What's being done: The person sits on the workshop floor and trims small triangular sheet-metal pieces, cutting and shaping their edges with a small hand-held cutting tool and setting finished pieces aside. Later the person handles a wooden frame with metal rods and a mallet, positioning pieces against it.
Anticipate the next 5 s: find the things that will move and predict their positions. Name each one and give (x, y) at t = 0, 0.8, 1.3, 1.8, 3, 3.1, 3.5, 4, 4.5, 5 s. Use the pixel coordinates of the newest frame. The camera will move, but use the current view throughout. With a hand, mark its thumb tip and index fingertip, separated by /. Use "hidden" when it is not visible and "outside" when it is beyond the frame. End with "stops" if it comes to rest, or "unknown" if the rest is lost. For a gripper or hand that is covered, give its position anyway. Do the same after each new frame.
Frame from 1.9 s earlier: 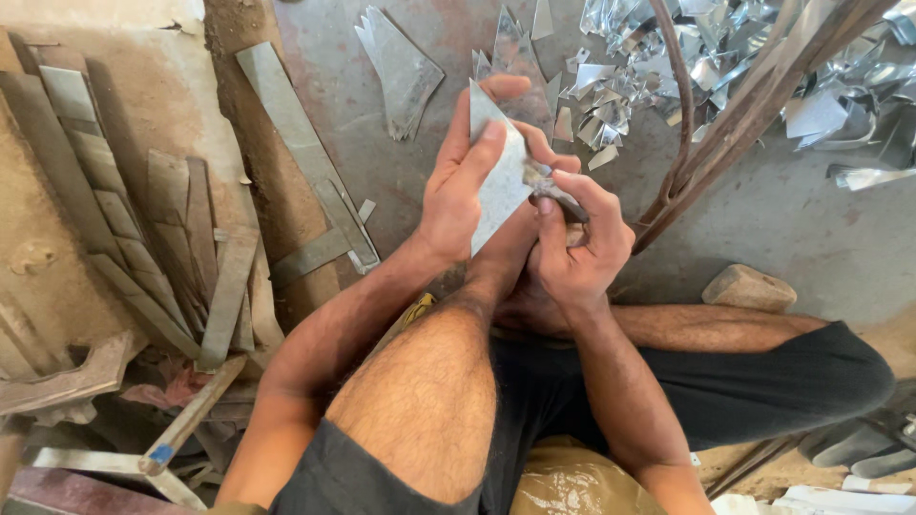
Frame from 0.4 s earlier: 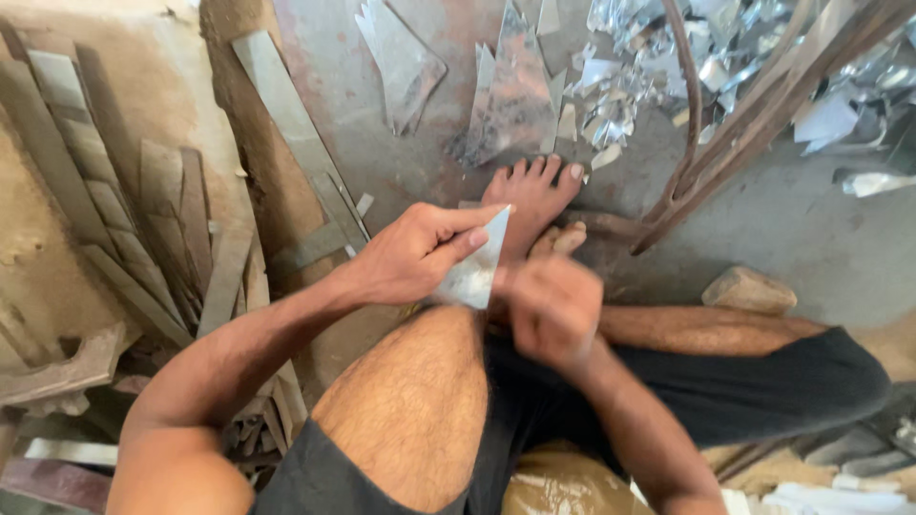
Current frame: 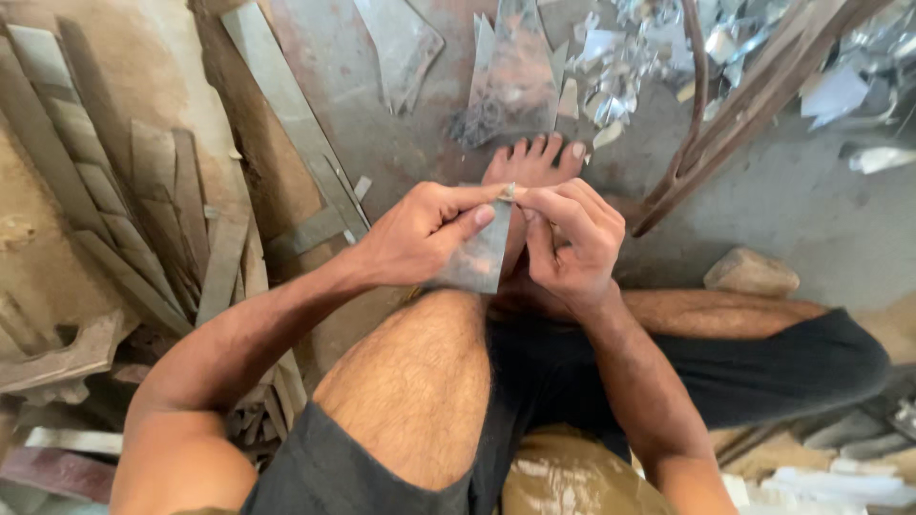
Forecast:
small hand-held cutting tool: (515, 197) (643, 213) (609, 210) (559, 184) (553, 226) (586, 235) (559, 220) (518, 198) (593, 239) (584, 215)
triangular sheet-metal piece: (481, 255) (508, 68) (508, 68) (508, 68) (508, 68) (508, 68) (508, 68) (508, 68) hidden hidden
triangular sheet-metal piece: (405, 40) (405, 40) (397, 33) (500, 147) (489, 150) (496, 200) (478, 244) (479, 252) (517, 65) (517, 65)
triangular sheet-metal piece: hidden hidden hidden (403, 36) (403, 36) (403, 36) (403, 36) (403, 36) (403, 36) (422, 61)
left hand: (483, 220)/(511, 198) (427, 34)/outside (421, 32)/outside (471, 89)/(499, 31) (497, 120)/(499, 80) (510, 189)/(523, 145) (492, 220)/(518, 189) (486, 224)/(514, 198) (453, 40)/outside (435, 57)/outside
right hand: (520, 238)/(510, 226) (631, 213)/(653, 198) (599, 210)/(618, 187) (545, 193)/(559, 176) (549, 236)/(565, 213) (575, 240)/(597, 217) (516, 253)/(506, 248) (526, 237)/(511, 227) (583, 242)/(599, 224) (572, 220)/(590, 196)

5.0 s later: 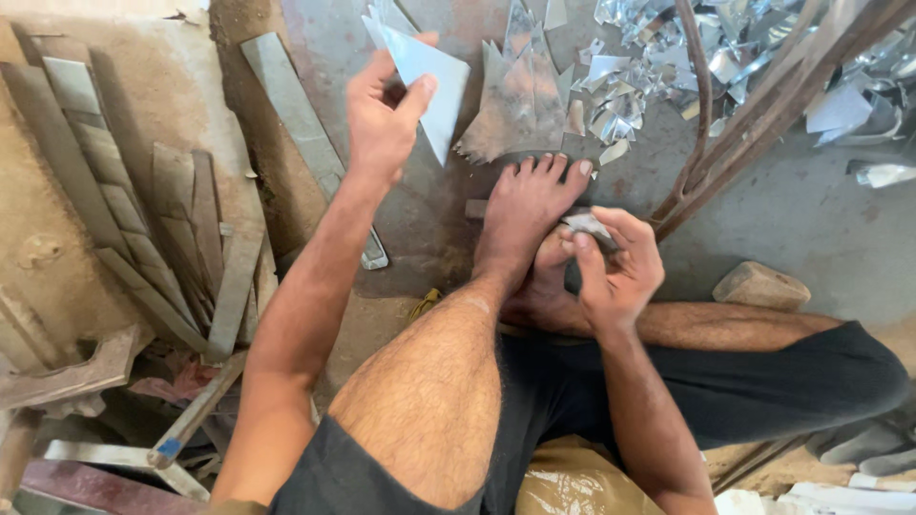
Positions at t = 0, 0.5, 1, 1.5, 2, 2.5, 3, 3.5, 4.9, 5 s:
small hand-held cutting tool: (591, 229) (570, 232) (548, 236) (524, 240) (573, 246) (619, 251) (584, 222) hidden (533, 220) (543, 223)
triangular sheet-metal piece: (434, 86) (519, 169) (510, 155) (498, 263) (496, 269) (531, 100) stops
triangular sheet-metal piece: hidden (418, 60) (418, 60) (418, 60) (418, 60) (418, 60) (478, 133) (529, 163) (506, 270) (495, 266)
left hand: (444, 77)/(425, 19) (469, 112)/(495, 64) (449, 104)/(470, 61) (504, 240)/(524, 211) (495, 234)/(516, 210) (451, 56)/outside (470, 116)/(479, 53) (465, 113)/(503, 59) (503, 241)/(532, 208) (498, 238)/(524, 212)
right hand: (579, 233)/(597, 210) (537, 225)/(537, 217) (525, 223)/(520, 211) (548, 246)/(555, 236) (531, 255)/(525, 245) (609, 253)/(629, 236) (575, 230)/(597, 204) (550, 213)/(555, 201) (550, 241)/(549, 233) (531, 263)/(523, 256)

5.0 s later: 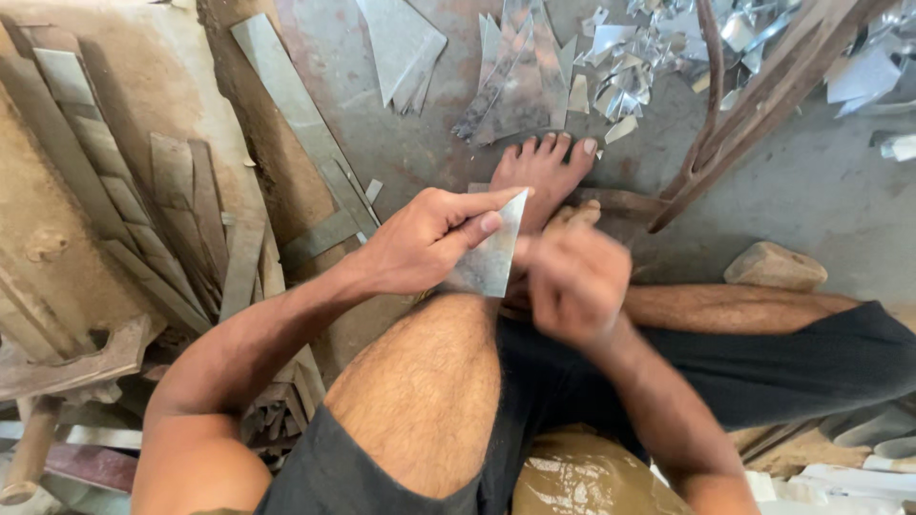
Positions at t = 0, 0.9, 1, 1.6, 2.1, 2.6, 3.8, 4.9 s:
small hand-held cutting tool: (546, 205) (621, 223) (614, 222) (586, 192) (553, 159) (491, 216) (512, 203) (571, 211)
triangular sheet-metal piece: (490, 253) (527, 76) (527, 76) (527, 76) (527, 76) (527, 76) (527, 76) hidden
triangular sheet-metal piece: (406, 40) (406, 40) (403, 30) (514, 146) (507, 159) (502, 142) (484, 255) (524, 74)
triangular sheet-metal piece: hidden hidden hidden (408, 41) (408, 41) (408, 41) (408, 41) (439, 77)
left hand: (499, 222)/(526, 194) (429, 40)/outside (416, 40)/outside (461, 92)/(502, 41) (430, 85)/(466, 38) (460, 82)/(476, 43) (488, 221)/(510, 194) (439, 69)/(424, 1)
right hand: (534, 247)/(524, 241) (611, 229)/(631, 208) (605, 226)/(624, 204) (548, 204)/(557, 190) (542, 196)/(542, 194) (519, 229)/(526, 211) (526, 237)/(515, 227) (565, 218)/(581, 176)

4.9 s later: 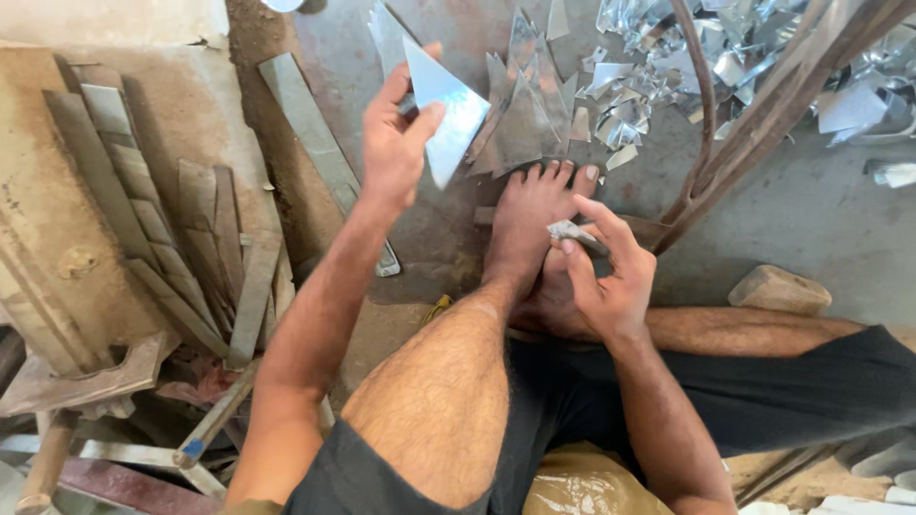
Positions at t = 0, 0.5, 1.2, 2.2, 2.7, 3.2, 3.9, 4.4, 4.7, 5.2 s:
small hand-held cutting tool: (575, 235) (504, 233) (550, 183) (576, 240) (587, 263) (617, 240) (511, 227) (533, 196) (547, 176) (577, 252)
triangular sheet-metal piece: (449, 110) (512, 170) (511, 180) (500, 270) (515, 154) (533, 100) stops
triangular sheet-metal piece: hidden (409, 73) (409, 73) (409, 73) (409, 73) (400, 64) (520, 166) (522, 172) (517, 166) (503, 246)
left hand: (449, 101)/(437, 41) (471, 125)/(489, 67) (451, 115)/(476, 80) (507, 237)/(533, 211) (492, 129)/(499, 101) (427, 72)/(366, 0) (479, 122)/(501, 71) (460, 107)/(482, 56) (457, 107)/(479, 60) (516, 237)/(536, 199)
right hand: (570, 241)/(585, 201) (546, 227)/(548, 214) (547, 211)/(550, 202) (537, 263)/(531, 262) (588, 274)/(604, 259) (609, 245)/(631, 221) (549, 224)/(555, 212) (554, 215)/(552, 203) (555, 205)/(558, 189) (577, 252)/(591, 236)

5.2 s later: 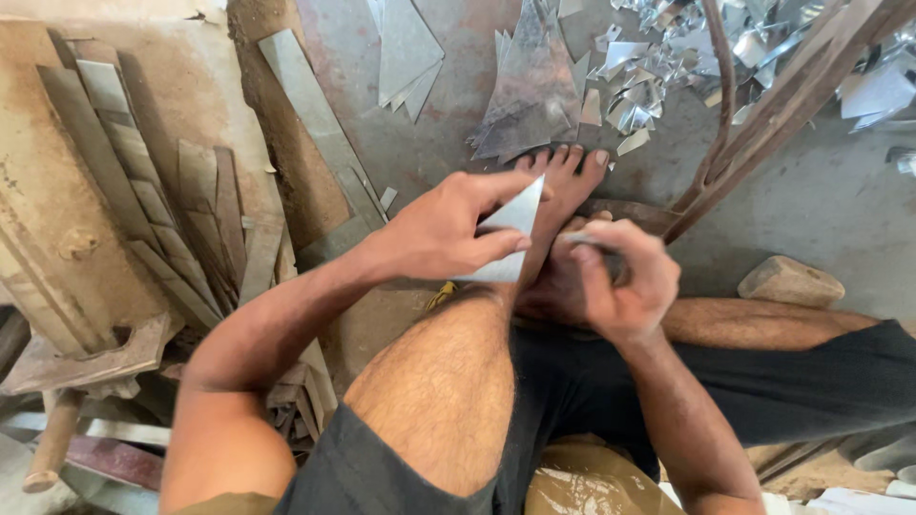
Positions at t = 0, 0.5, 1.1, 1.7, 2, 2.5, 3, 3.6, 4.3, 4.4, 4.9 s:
small hand-held cutting tool: (584, 240) (605, 239) (630, 237) (611, 216) (584, 195) (582, 211) (580, 227) (598, 230) (618, 233) (608, 226) (596, 217)
triangular sheet-metal piece: (508, 233) (500, 260) (531, 90) (531, 90) (531, 90) (531, 90) (531, 90) (531, 90) hidden hidden hidden
triangular sheet-metal piece: (409, 49) (409, 49) (409, 49) (403, 35) (533, 157) (527, 144) (522, 155) (497, 254) (525, 96) stops
left hand: (522, 224)/(543, 185) (513, 223)/(541, 195) (452, 55)/outside (437, 50)/(421, 9) (512, 130)/(532, 60) (470, 91)/(498, 42) (517, 108)/(525, 75) (510, 220)/(534, 195) (435, 44)/outside (424, 51)/outside (414, 14)/outside
right hand: (584, 240)/(599, 224) (542, 246)/(528, 234) (620, 238)/(639, 219) (603, 223)/(619, 198) (576, 203)/(596, 175) (553, 210)/(552, 202) (571, 235)/(593, 209) (527, 258)/(514, 250) (606, 236)/(621, 215) (603, 233)/(617, 211) (588, 222)/(601, 199)

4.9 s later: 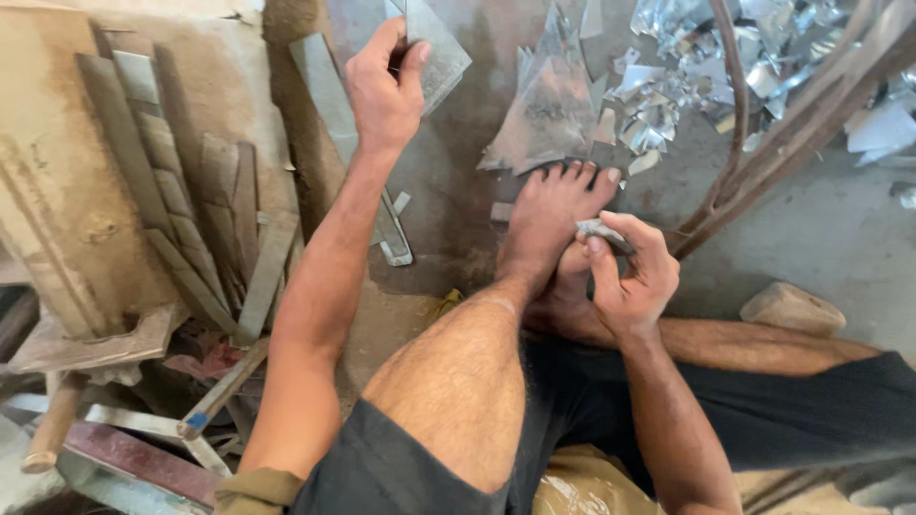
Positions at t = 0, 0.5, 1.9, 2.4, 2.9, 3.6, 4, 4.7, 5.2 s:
small hand-held cutting tool: (604, 233) (609, 233) hidden (602, 238) (600, 245) (599, 255) (608, 245) (588, 214) (529, 223)
triangular sheet-metal piece: (435, 57) (416, 47) (541, 161) (536, 170) (520, 261) (558, 104) stops
angular sheet-metal piece: hidden hidden (419, 58) (419, 58) (419, 58) (410, 52) (405, 48) (540, 179) (543, 163)
left hand: (439, 27)/(422, 4) (446, 51)/outside (479, 106)/(506, 51) (545, 133)/(548, 86) (524, 237)/(552, 207) (493, 72)/(455, 10) (432, 59)/outside (514, 120)/(535, 60) (477, 95)/(494, 43)
right hand: (596, 237)/(609, 215) (599, 238)/(614, 214) (566, 226)/(564, 228) (593, 251)/(619, 229) (549, 259)/(543, 248) (598, 261)/(607, 249) (603, 248)/(618, 228) (577, 221)/(596, 199) (569, 223)/(573, 215)

